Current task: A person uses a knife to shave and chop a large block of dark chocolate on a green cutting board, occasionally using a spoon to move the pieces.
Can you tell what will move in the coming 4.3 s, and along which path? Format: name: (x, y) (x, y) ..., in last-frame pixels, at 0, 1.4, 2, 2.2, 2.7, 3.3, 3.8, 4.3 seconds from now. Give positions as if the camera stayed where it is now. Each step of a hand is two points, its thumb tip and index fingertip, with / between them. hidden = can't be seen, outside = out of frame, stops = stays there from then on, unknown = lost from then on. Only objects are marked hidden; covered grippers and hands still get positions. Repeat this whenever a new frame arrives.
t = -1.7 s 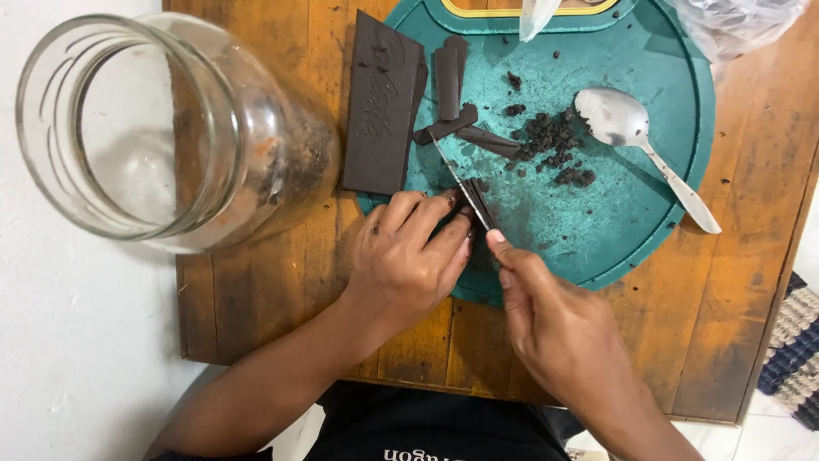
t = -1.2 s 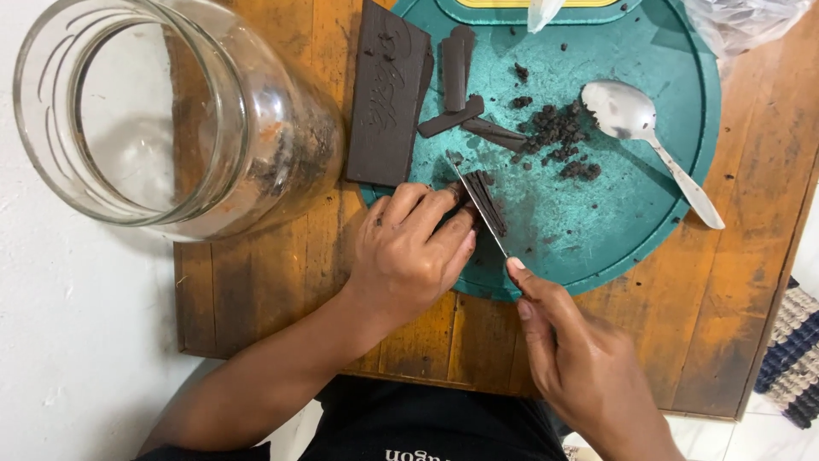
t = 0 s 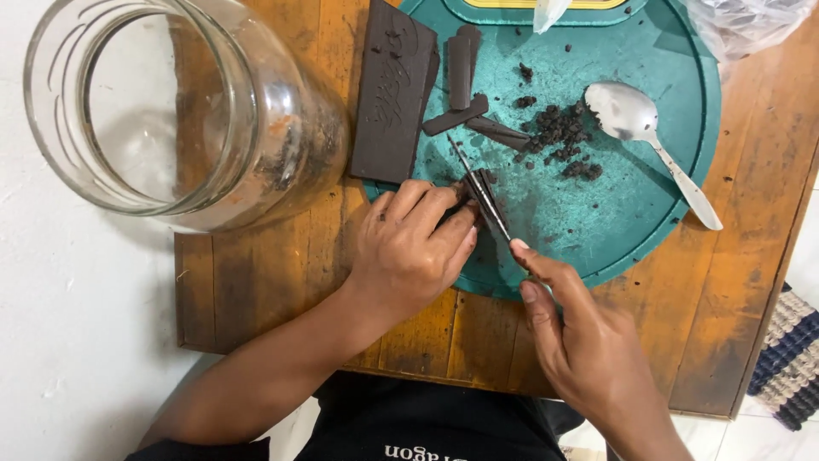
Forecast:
green-handled knife: (499, 225) (583, 214) (586, 209) (582, 208) (579, 208) (581, 209) (562, 234) (547, 250)
bunch of thin dark chocolate strips: (473, 196) (479, 204) (486, 202) (483, 201) (484, 196) (495, 196) stops
left hand: (472, 218)/(471, 211) (468, 219)/(469, 213) (490, 221)/(471, 194) (493, 218)/(470, 178) (486, 207)/(480, 168) (505, 202)/(503, 200) (499, 203)/(505, 193) (496, 207)/(504, 198)
right hand: (529, 295)/(517, 253) (613, 282)/(609, 238) (597, 277)/(604, 232) (594, 279)/(599, 233) (594, 278)/(599, 231) (595, 279)/(598, 233) (580, 297)/(579, 247) (566, 318)/(565, 265)

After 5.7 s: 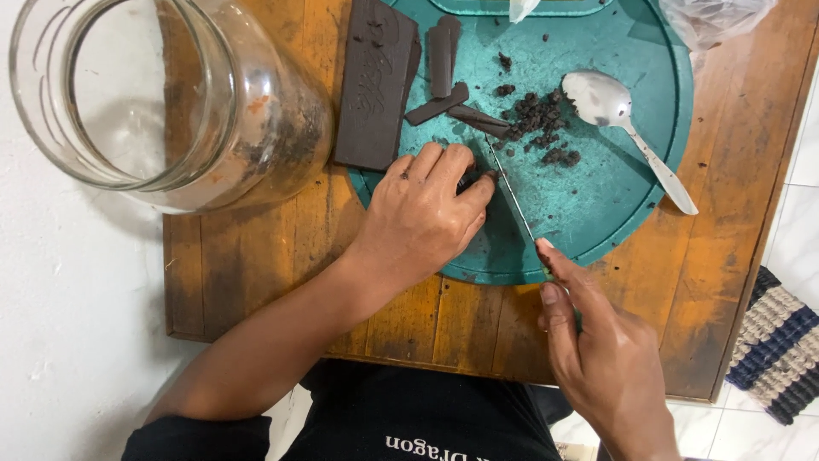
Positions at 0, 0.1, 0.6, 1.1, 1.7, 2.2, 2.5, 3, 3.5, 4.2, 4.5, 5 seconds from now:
green-handled knife: (530, 232) (528, 235) (526, 224) (523, 231) (520, 227) (516, 217) (518, 228) (510, 215) (512, 230) (510, 234) (509, 220) (505, 231)
bunch of thin dark chocolate strips: (470, 181) (470, 179) (467, 179) (464, 177) (460, 175) (461, 175) (460, 175) (460, 174) (458, 173) stops
left hand: (478, 193)/(482, 181) (474, 191)/(478, 187) (476, 193)/(483, 182) (478, 191)/(482, 180) (474, 189)/(467, 191) (473, 196)/(470, 188) (473, 195)/(464, 193) (468, 196)/(468, 192) (468, 195)/(468, 191) (467, 194)/(461, 194) stops
right hand: (549, 297)/(546, 246) (548, 301)/(545, 251) (543, 284)/(538, 236) (544, 296)/(539, 246) (538, 289)/(534, 243) (532, 275)/(525, 232) (536, 290)/(530, 242) (524, 272)/(519, 229) (531, 295)/(527, 247) (530, 294)/(526, 249) (524, 281)/(524, 235) (526, 289)/(517, 248)

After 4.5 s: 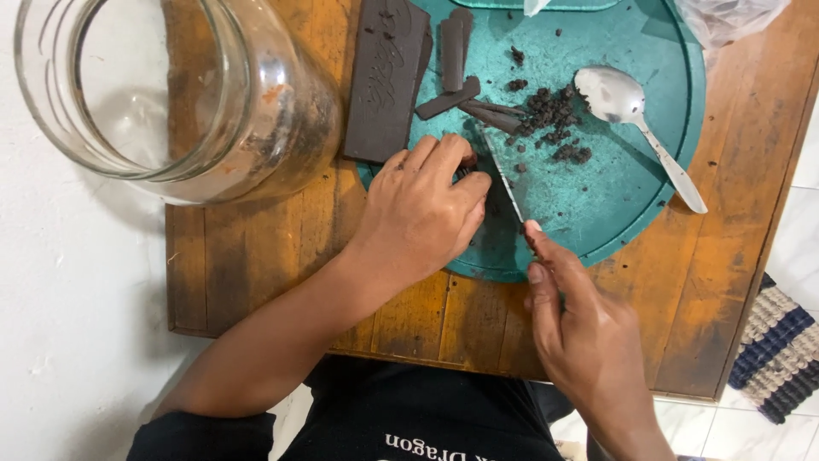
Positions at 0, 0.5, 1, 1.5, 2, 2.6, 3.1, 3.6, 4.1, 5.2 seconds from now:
green-handled knife: (520, 216) (515, 227) (540, 223) (541, 220) (542, 217) (545, 218) (549, 216) (554, 216) (555, 217) (538, 260)
bunch of thin dark chocolate strips: (466, 166) (463, 168) (472, 175) (476, 177) (480, 176) (484, 185) (484, 193) (477, 182) (483, 197) (474, 188)
left hand: (475, 186)/(470, 190) (478, 186)/(470, 189) (474, 203)/(485, 184) (473, 194)/(481, 173) (477, 199)/(484, 174) (475, 199)/(487, 169) (490, 188)/(484, 191) (485, 193)/(483, 169) (487, 212)/(481, 212) (486, 226)/(486, 228)
right hand: (534, 277)/(534, 231) (535, 285)/(527, 244) (562, 280)/(559, 234) (561, 275)/(561, 234) (565, 273)/(563, 234) (564, 274)/(564, 232) (570, 274)/(567, 232) (577, 274)/(571, 232) (578, 279)/(574, 237) (559, 321)/(558, 274)

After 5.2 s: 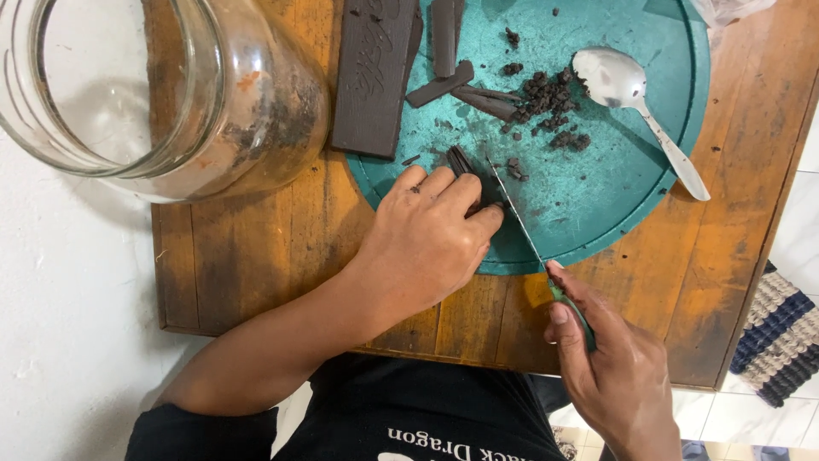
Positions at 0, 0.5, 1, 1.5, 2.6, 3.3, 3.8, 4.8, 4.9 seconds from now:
green-handled knife: (536, 252) (531, 237) (535, 227) (527, 232) (529, 233) (522, 234) (519, 224) stops
left hand: (483, 218)/(482, 220) (488, 212)/(480, 222) (485, 221)/(489, 211) (486, 215)/(484, 214) (484, 207)/(484, 209) (481, 216)/(464, 216) (470, 215)/(460, 226) (466, 218)/(457, 232) (466, 221)/(456, 233)
right hand: (558, 314)/(557, 266) (554, 300)/(550, 250) (552, 282)/(551, 235) (544, 292)/(542, 247) (553, 297)/(551, 246) (544, 297)/(543, 247) (542, 285)/(539, 237) (536, 293)/(534, 244) (535, 288)/(533, 245)

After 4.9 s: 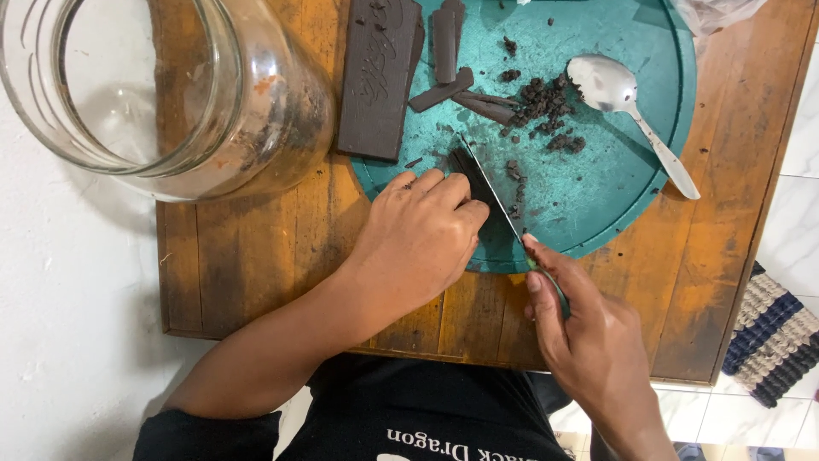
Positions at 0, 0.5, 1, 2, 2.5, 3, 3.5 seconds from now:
left hand: (466, 221)/(457, 232) (468, 214)/(466, 225) (470, 220)/(466, 224) (481, 212)/(483, 210) (486, 212)/(469, 217) stops
right hand: (534, 284)/(532, 243) (546, 285)/(540, 239) (540, 294)/(538, 248) (549, 282)/(550, 241) (534, 274)/(535, 234) (540, 284)/(539, 242) (541, 281)/(541, 238)

